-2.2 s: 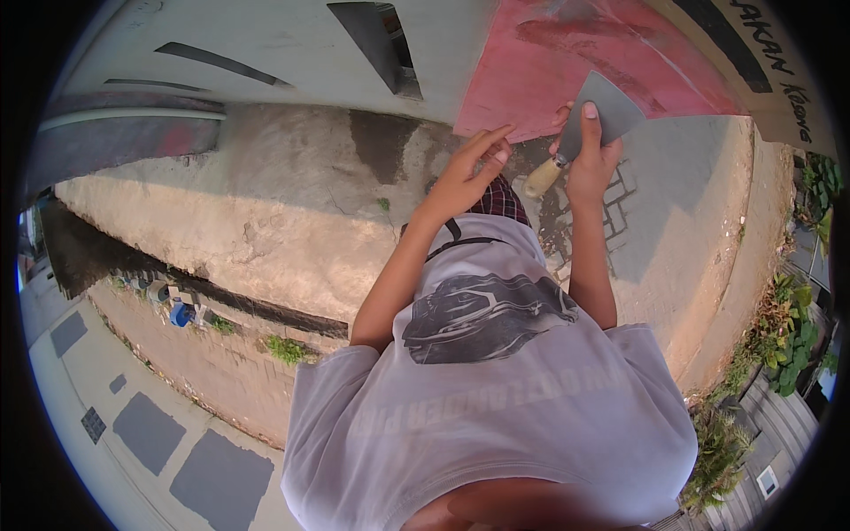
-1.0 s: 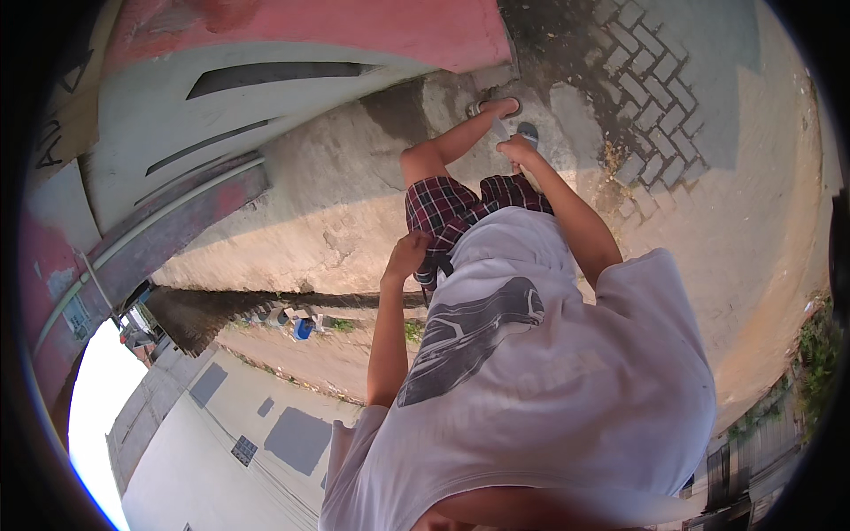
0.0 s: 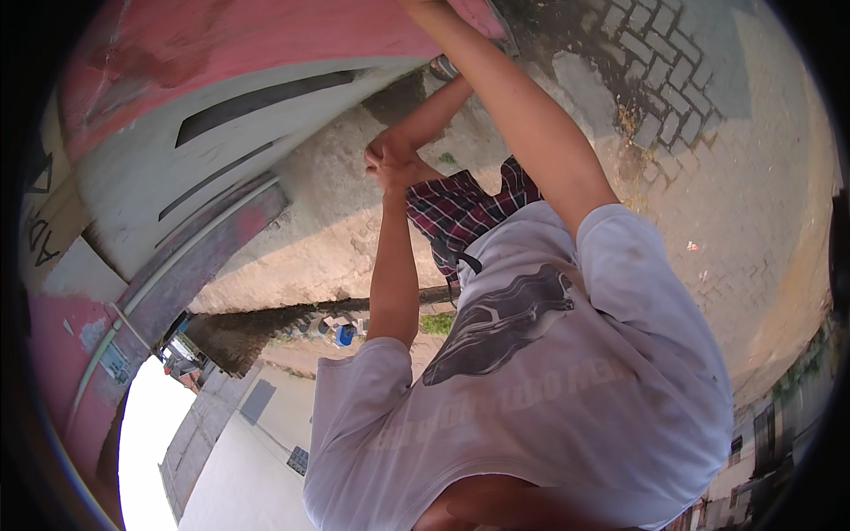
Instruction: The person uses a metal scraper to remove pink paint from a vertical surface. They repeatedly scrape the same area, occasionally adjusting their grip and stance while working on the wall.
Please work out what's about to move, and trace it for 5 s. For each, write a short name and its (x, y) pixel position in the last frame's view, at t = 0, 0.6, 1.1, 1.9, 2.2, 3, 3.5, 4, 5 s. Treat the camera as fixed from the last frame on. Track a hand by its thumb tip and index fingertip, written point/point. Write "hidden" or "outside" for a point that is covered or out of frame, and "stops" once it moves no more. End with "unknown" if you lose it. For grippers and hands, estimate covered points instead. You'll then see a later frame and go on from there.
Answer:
left hand: (408, 163)/(389, 137) (420, 162)/(401, 160) (398, 192)/(392, 184) (399, 187)/(396, 178) (407, 179)/(404, 172) (414, 181)/(407, 168) (415, 184)/(403, 174) (399, 170)/(381, 170) (482, 166)/(498, 159)

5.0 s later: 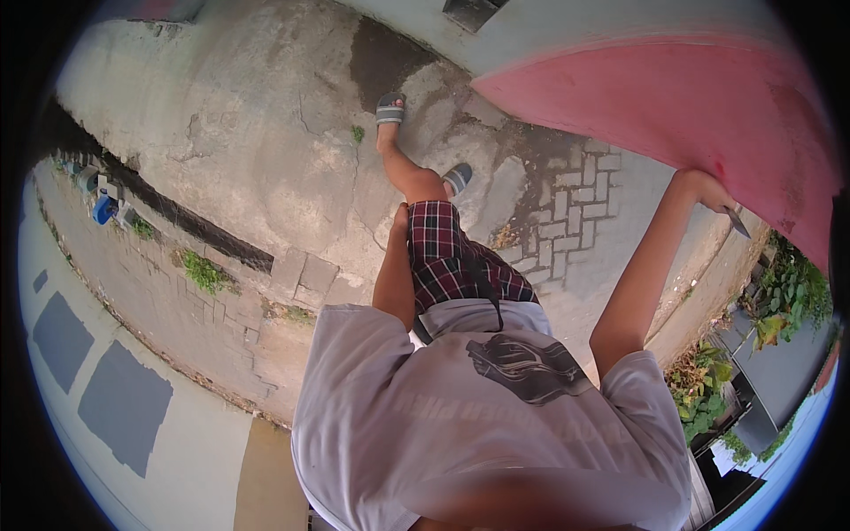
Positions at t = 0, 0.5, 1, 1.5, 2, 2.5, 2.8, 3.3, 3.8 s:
metal scraper with wooden handle: (734, 219) (745, 222) (755, 225) (757, 228) (755, 231) (744, 230) (737, 229) (724, 228) (715, 216)
left hand: (414, 183)/(424, 189) (448, 187)/(454, 188) (474, 177)/(476, 178) (481, 172)/(481, 172) (486, 162)/(484, 162) (487, 161)/(485, 165) (486, 162)/(484, 166) (439, 169)/(438, 163) (406, 137)/(393, 121)
right hand: (736, 202)/(735, 187) (758, 190)/(752, 172) (772, 194)/(765, 179) (774, 194)/(766, 179) (772, 188)/(763, 173) (769, 195)/(760, 180) (764, 202)/(755, 186) (728, 211)/(718, 187) (723, 203)/(715, 183)

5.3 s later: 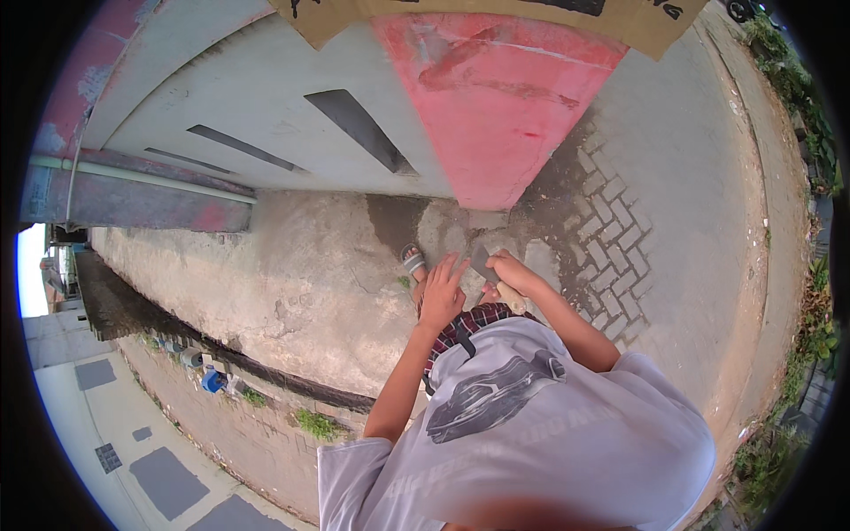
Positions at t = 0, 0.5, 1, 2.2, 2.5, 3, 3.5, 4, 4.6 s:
metal scraper with wooden handle: (493, 273) (487, 210) (489, 131) (500, 120) (499, 120) (501, 124) (502, 120) (502, 121) (493, 122)
left hand: (459, 290)/(461, 260) (476, 214)/(464, 174) (481, 129)/(443, 89) (474, 128)/(445, 77) (472, 129)/(445, 78) (472, 121)/(450, 77) (480, 116)/(453, 81) (472, 115)/(449, 84) (466, 129)/(443, 79)
right hand: (487, 263)/(488, 261) (494, 223)/(488, 180) (507, 146)/(488, 125) (513, 137)/(503, 105) (511, 137)/(502, 106) (512, 135)/(511, 106) (516, 134)/(516, 106) (520, 139)/(520, 110) (515, 139)/(508, 111)

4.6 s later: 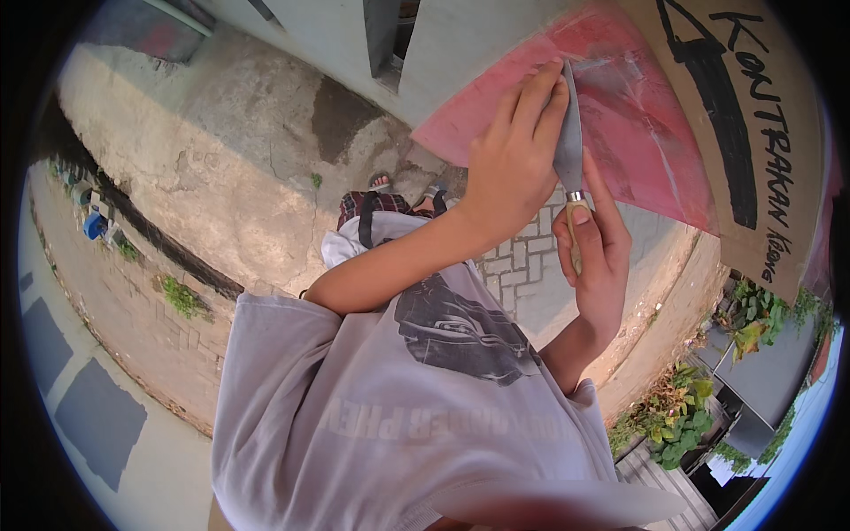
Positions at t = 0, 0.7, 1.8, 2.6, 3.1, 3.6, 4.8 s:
left hand: (537, 145)/(565, 90) (550, 134)/(560, 93) (538, 132)/(562, 90) (555, 144)/(567, 106) (547, 138)/(569, 96) (556, 140)/(569, 104) (547, 139)/(561, 103)
right hand: (584, 210)/(586, 163) (582, 209)/(583, 163) (572, 203)/(575, 158) (581, 217)/(585, 173) (578, 213)/(582, 169) (577, 216)/(582, 173) (568, 218)/(576, 172)

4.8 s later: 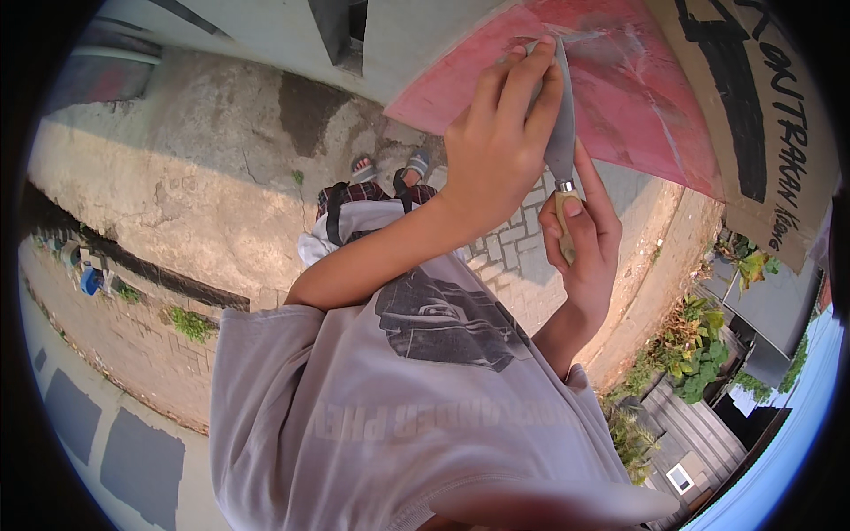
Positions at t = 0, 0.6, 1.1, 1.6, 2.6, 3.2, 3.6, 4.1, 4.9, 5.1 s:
metal scraper with wooden handle: (562, 153) (574, 153) (561, 150) (560, 145) (556, 149) (547, 144) stops
left hand: (538, 115)/(550, 76) (541, 111)/(554, 70) (533, 111)/(545, 71) (530, 109)/(548, 67) (498, 113)/(542, 57) (490, 112)/(529, 52) (491, 111)/(530, 53) (493, 97)/(523, 42) (514, 106)/(527, 62) (515, 102)/(528, 60)
right hand: (571, 198)/(571, 145) (574, 188)/(575, 138) (567, 194)/(566, 142) (574, 189)/(569, 137) (559, 188)/(553, 131) (554, 184)/(546, 130) (555, 185)/(551, 130) (545, 167)/(538, 112) (553, 184)/(548, 131) (555, 182)/(549, 131)

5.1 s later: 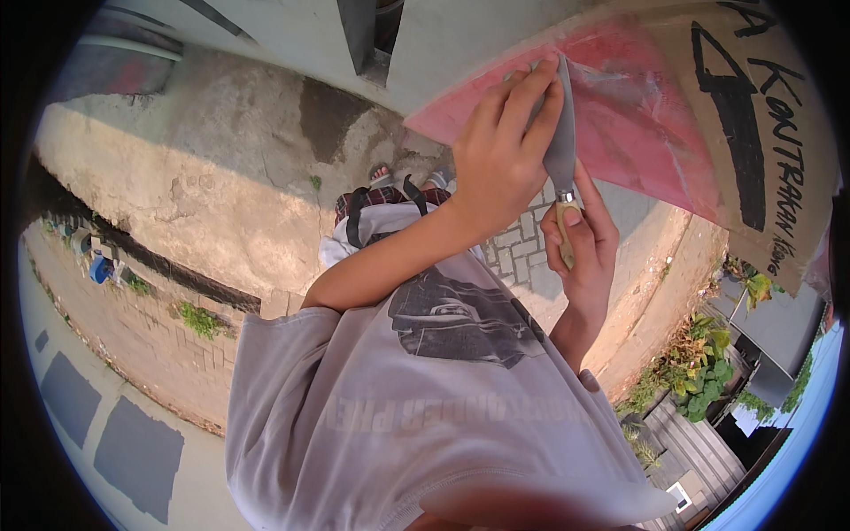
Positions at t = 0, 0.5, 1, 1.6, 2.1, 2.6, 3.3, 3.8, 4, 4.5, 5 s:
metal scraper with wooden handle: (562, 167) (551, 147) (568, 168) (516, 175) (552, 222) (564, 220) (477, 100) (500, 96) (501, 84) (513, 87) (513, 105)
left hand: (537, 130)/(552, 92) (528, 123)/(535, 79) (528, 135)/(561, 87) (503, 174)/(544, 122) (524, 177)/(602, 180) (512, 169)/(510, 111) (440, 157)/(439, 108) (462, 152)/(470, 130) (462, 144)/(472, 113) (473, 150)/(484, 113) (459, 167)/(480, 137)
right hand: (570, 208)/(567, 158) (569, 195)/(559, 144) (576, 207)/(574, 156) (524, 210)/(513, 179) (554, 245)/(551, 249) (556, 241)/(559, 226) (507, 102)/(473, 94) (530, 98)/(504, 96) (529, 97)/(499, 88) (540, 95)/(508, 93) (533, 129)/(505, 104)

